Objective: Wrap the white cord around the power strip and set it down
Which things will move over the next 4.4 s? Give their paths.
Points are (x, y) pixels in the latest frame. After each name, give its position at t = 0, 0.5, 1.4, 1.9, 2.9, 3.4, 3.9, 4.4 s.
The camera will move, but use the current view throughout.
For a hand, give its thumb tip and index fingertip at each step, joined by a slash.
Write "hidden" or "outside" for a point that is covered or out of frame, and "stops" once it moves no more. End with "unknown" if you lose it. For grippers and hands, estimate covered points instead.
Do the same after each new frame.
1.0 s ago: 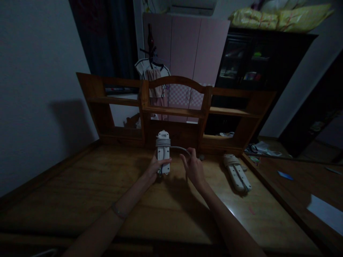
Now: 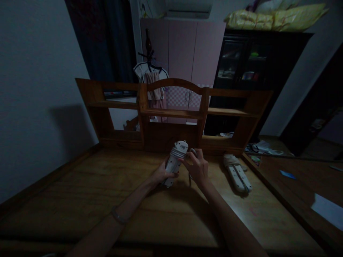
white power strip with cord: (175, 163) (175, 163) (175, 163) (175, 163) (171, 163) (169, 159) (165, 157) (165, 156)
left hand: (179, 174)/(176, 157) (179, 174)/(176, 158) (179, 174)/(176, 158) (179, 173)/(175, 157) (176, 171)/(173, 163) (174, 168)/(170, 159) (172, 163)/(166, 154) (171, 163)/(163, 152)
right hand: (184, 158)/(186, 154) (183, 159)/(186, 155) (183, 159)/(187, 154) (182, 159)/(187, 154) (191, 158)/(187, 150) (192, 158)/(187, 152) (188, 158)/(185, 153) (185, 161)/(180, 156)

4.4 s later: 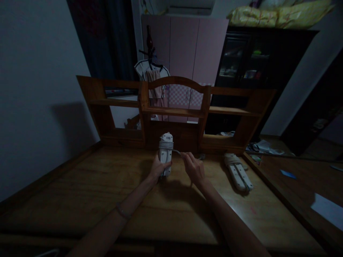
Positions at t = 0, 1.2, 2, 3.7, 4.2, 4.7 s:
white power strip with cord: (166, 154) (169, 157) (164, 154) (137, 148) (191, 211) (190, 229)
left hand: (172, 162)/(164, 150) (175, 164)/(167, 156) (170, 159)/(162, 152) (152, 157)/(142, 140) (203, 230)/(186, 188) (207, 249)/(193, 212)

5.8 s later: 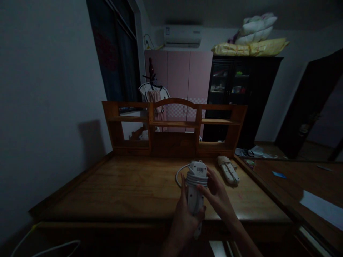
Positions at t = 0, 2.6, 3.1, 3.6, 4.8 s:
white power strip with cord: (196, 194) (175, 202) (220, 250) (173, 209) (181, 208)
left hand: (202, 205)/(182, 177) (169, 225)/(172, 193) unknown
right hand: (199, 185)/(204, 166) (219, 207)/(210, 198) (202, 186)/(199, 182) (191, 191)/(193, 199) (195, 215)/(186, 207)

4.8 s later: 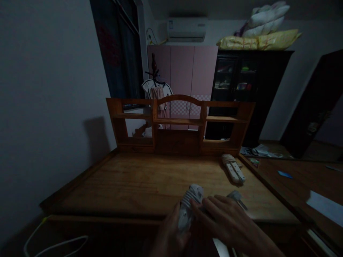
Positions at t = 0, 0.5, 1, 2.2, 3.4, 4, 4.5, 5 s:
white power strip with cord: (188, 208) outside (193, 212) (196, 209) (215, 167) stops
right hand: (203, 216)/(193, 207) (217, 227)/(212, 225) (204, 206)/(203, 205) (199, 218)/(194, 202) (221, 161)/(218, 155) (222, 158)/(224, 150) (227, 155)/(232, 156) (188, 162)/(191, 168)

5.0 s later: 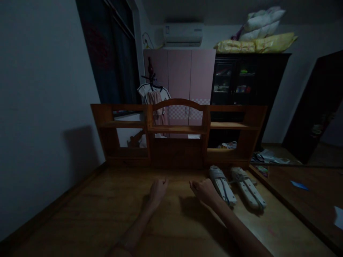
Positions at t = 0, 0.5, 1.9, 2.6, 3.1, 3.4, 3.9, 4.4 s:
left hand: (168, 178)/(167, 189) (170, 176)/(166, 188) (165, 177)/(160, 188) (167, 178)/(161, 189) (170, 180)/(163, 191) (170, 181)/(163, 191) (165, 176)/(161, 189) (163, 176)/(161, 189)
right hand: (191, 182)/(196, 190) (190, 187)/(195, 195) (191, 188)/(196, 197) (190, 190)/(194, 198) (192, 192)/(190, 191) (192, 191)/(189, 190) (195, 189)/(191, 173) (220, 193)/(231, 176)

